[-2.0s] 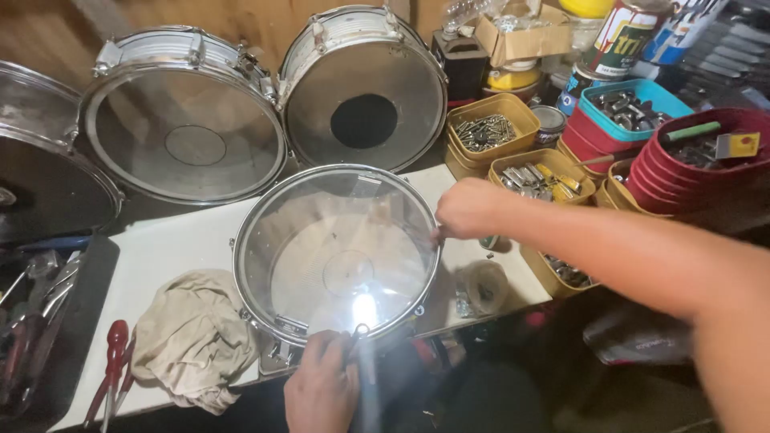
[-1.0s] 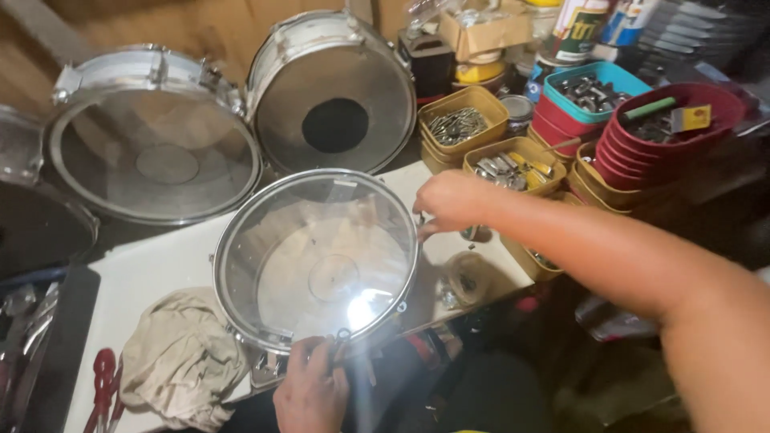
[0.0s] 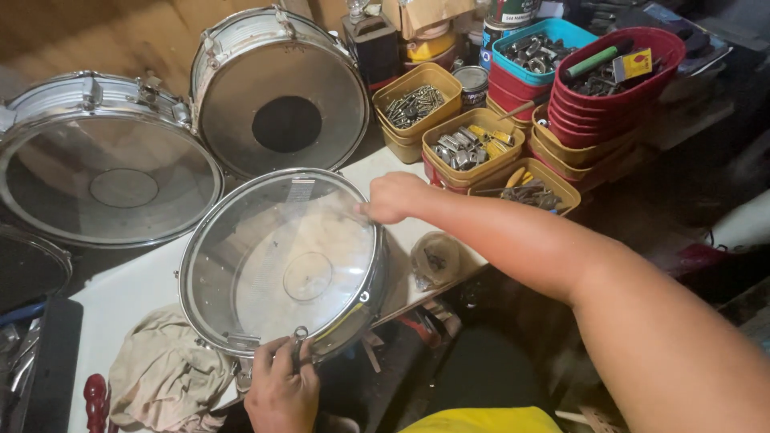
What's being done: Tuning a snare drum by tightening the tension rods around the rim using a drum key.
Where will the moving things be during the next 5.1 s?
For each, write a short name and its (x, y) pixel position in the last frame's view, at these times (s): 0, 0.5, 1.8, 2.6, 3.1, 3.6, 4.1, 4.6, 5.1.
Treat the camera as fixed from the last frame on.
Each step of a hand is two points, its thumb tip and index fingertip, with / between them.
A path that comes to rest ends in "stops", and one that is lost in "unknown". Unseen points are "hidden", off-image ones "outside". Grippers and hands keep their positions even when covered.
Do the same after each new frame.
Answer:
snare drum with clear head: (280, 265) (281, 264) (286, 256) (286, 255) stops
small metal drum key: (371, 206) (368, 207) hidden hidden hidden (384, 222) (384, 221) (383, 220) (388, 235)
long metal socket wrench: (297, 346) (295, 352) (198, 338) (200, 337) (199, 339) (200, 338) (201, 338) (203, 337) (210, 334)
left hand: (304, 338)/(296, 341) (310, 337)/(296, 339) (231, 325)/(221, 331) (231, 322)/(218, 331) (230, 322)/(221, 333) (230, 323)/(221, 332) (231, 323)/(222, 332) stops
right hand: (354, 207)/(385, 203) (389, 208)/(380, 210) (372, 225)/(404, 227) (368, 217)/(399, 231) (398, 245)/(396, 217) (371, 239)/(389, 222) (389, 250)/(397, 222) (384, 221)/(376, 211) (398, 247)/(400, 224)

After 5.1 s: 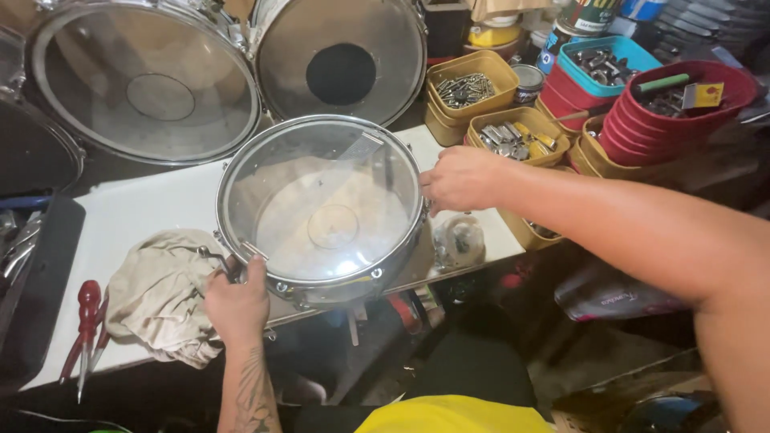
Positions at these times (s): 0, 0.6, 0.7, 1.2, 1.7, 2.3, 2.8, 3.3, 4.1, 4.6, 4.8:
snare drum with clear head: (320, 204) (321, 203) (322, 204) (320, 205) (320, 204) (322, 206) (319, 203) (323, 199) (339, 196) (344, 194) (349, 190)
long metal socket wrench: (225, 263) (228, 263) (228, 264) (227, 265) (229, 265) (229, 266) (231, 269) (403, 257) (413, 220) (380, 192) (388, 175)
left hand: (255, 259)/(236, 261) (258, 258)/(239, 262) (259, 259)/(239, 263) (261, 261)/(240, 265) (263, 260)/(240, 267) (261, 261)/(240, 267) (258, 256)/(221, 265) (406, 247)/(391, 259) (414, 221)/(394, 233) (374, 202)/(367, 189) (374, 172)/(364, 169)
right hand: (433, 218)/(440, 196) (442, 194)/(440, 176) (442, 206)/(420, 179) (439, 214)/(413, 192) (412, 199)/(444, 203) (438, 218)/(418, 195) (448, 208)/(417, 179) (427, 273)/(432, 276) (383, 293)/(374, 268) (368, 296)/(377, 260) (361, 276)/(382, 257)

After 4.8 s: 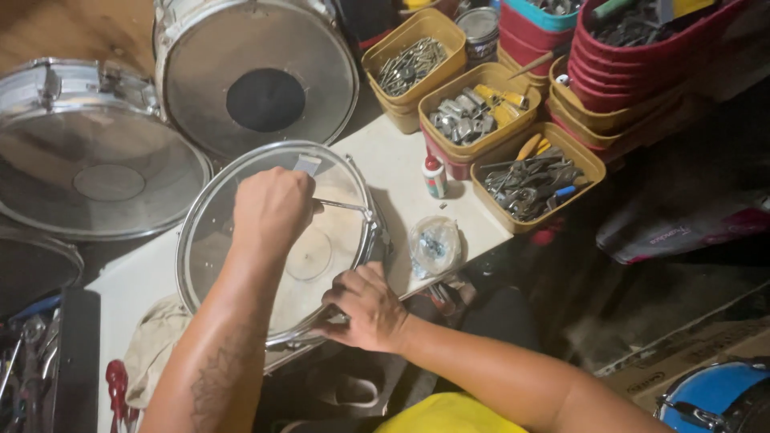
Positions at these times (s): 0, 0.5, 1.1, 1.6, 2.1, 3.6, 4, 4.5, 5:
long metal socket wrench: (330, 203) (446, 182) (360, 267) (318, 195) (451, 162) (446, 242) (325, 255) (355, 131) (382, 176)
left hand: (312, 205)/(301, 206) (454, 204)/(443, 179) (369, 347)/(364, 313) (287, 176)/(275, 185) (475, 184)/(454, 146) (495, 256)/(466, 240) (311, 272)/(307, 271) (355, 147)/(359, 150) (453, 270)/(440, 260)
right hand: (310, 331)/(327, 305) (330, 313)/(331, 308) (330, 311)/(335, 293) (314, 322)/(328, 297) (391, 263)/(363, 286) (324, 292)/(334, 293) (322, 324)/(328, 298) (328, 306)/(332, 294) (346, 312)/(346, 296)

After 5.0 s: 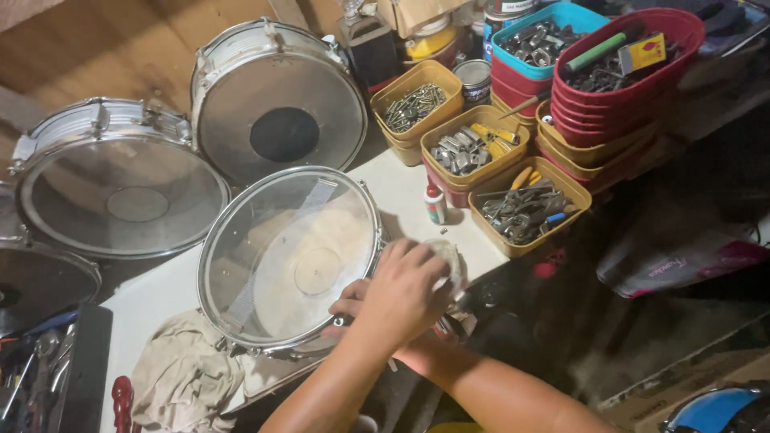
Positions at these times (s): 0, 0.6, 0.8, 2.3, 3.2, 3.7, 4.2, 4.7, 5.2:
snare drum with clear head: (290, 259) (286, 263) (286, 263) (291, 258) (274, 280) (273, 281) (272, 282) (277, 277) (277, 277)
small metal drum key: (381, 244) (381, 244) (381, 244) (389, 225) (370, 272) (360, 286) (357, 284) (359, 275) (359, 275)
long metal socket wrench: (391, 202) (429, 263) (443, 253) (246, 386) (307, 389) (303, 391) (309, 399) (369, 382) (374, 349)
left hand: (456, 286)/(444, 277) (458, 282)/(468, 268) (465, 276)/(485, 238) (291, 358)/(276, 336) (325, 358)/(305, 343) (321, 362)/(303, 345) (327, 381)/(308, 348) (359, 409)/(357, 392) (370, 387)/(360, 370)
right hand: (355, 332)/(354, 317) (404, 336)/(402, 323) (442, 314)/(448, 309) (386, 227)/(377, 215) (380, 272)/(369, 268) (372, 281)/(361, 282) (367, 286)/(365, 270) (390, 318)/(383, 318) (390, 295)/(408, 286)

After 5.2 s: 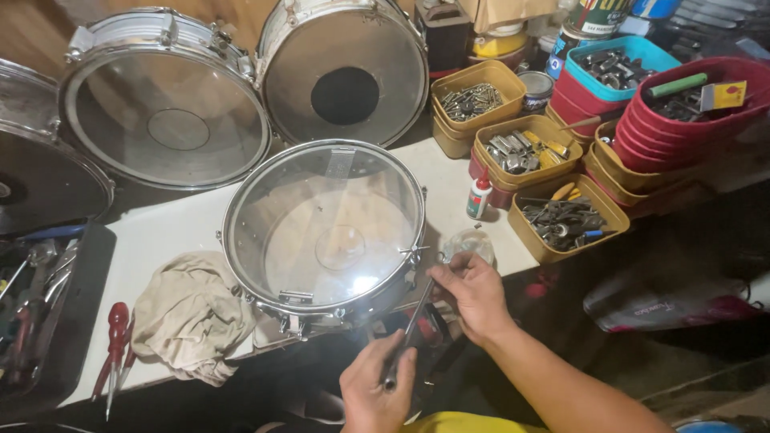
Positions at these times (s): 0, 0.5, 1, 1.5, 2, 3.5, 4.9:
long metal socket wrench: (414, 319) (408, 313) (360, 286) (358, 217) (464, 233) (359, 242) (348, 216)
left hand: (411, 352)/(402, 335) (395, 338)/(413, 347) (325, 292)/(322, 304) (329, 193)/(311, 191) (540, 247)/(532, 246) (327, 258)/(325, 255) (313, 198)/(302, 204)
right hand: (433, 271)/(452, 266) (415, 272)/(424, 268) (388, 290)/(428, 265) (369, 264)/(398, 270) (373, 253)/(404, 250) (371, 257)/(401, 246) (367, 254)/(397, 260)

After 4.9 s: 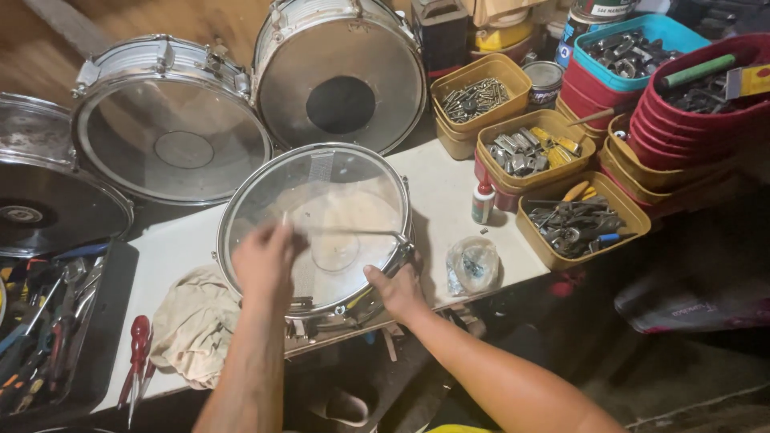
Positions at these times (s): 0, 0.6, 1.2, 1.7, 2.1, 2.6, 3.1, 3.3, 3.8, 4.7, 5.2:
small metal drum key: (403, 241) (403, 241) (403, 241) (403, 241) (403, 241) (403, 241) (403, 241) (403, 241) (413, 243) (398, 236) (393, 307)
long metal socket wrench: (338, 232) (453, 246) (341, 232) (444, 219) (431, 266) (402, 283) (411, 278) (431, 264) (449, 251) (373, 171) (270, 319)
left hand: (299, 217)/(293, 221) (539, 255)/(527, 251) (294, 218)/(288, 219) (503, 182)/(509, 189) (516, 305)/(500, 303) (446, 335)/(450, 327) (463, 328)/(473, 326) (500, 311)/(507, 304) (512, 266)/(539, 257) (379, 196)/(385, 157) (279, 327)/(273, 307)
right hand: (362, 268)/(398, 270) (366, 269)/(400, 281) (370, 268)/(398, 273) (370, 267)/(409, 267) (371, 267)/(400, 282) (436, 276)/(446, 247) (416, 265)/(438, 224) (406, 261)/(418, 219) (403, 260)/(412, 225) (390, 250)/(397, 235) (399, 309)/(397, 295)

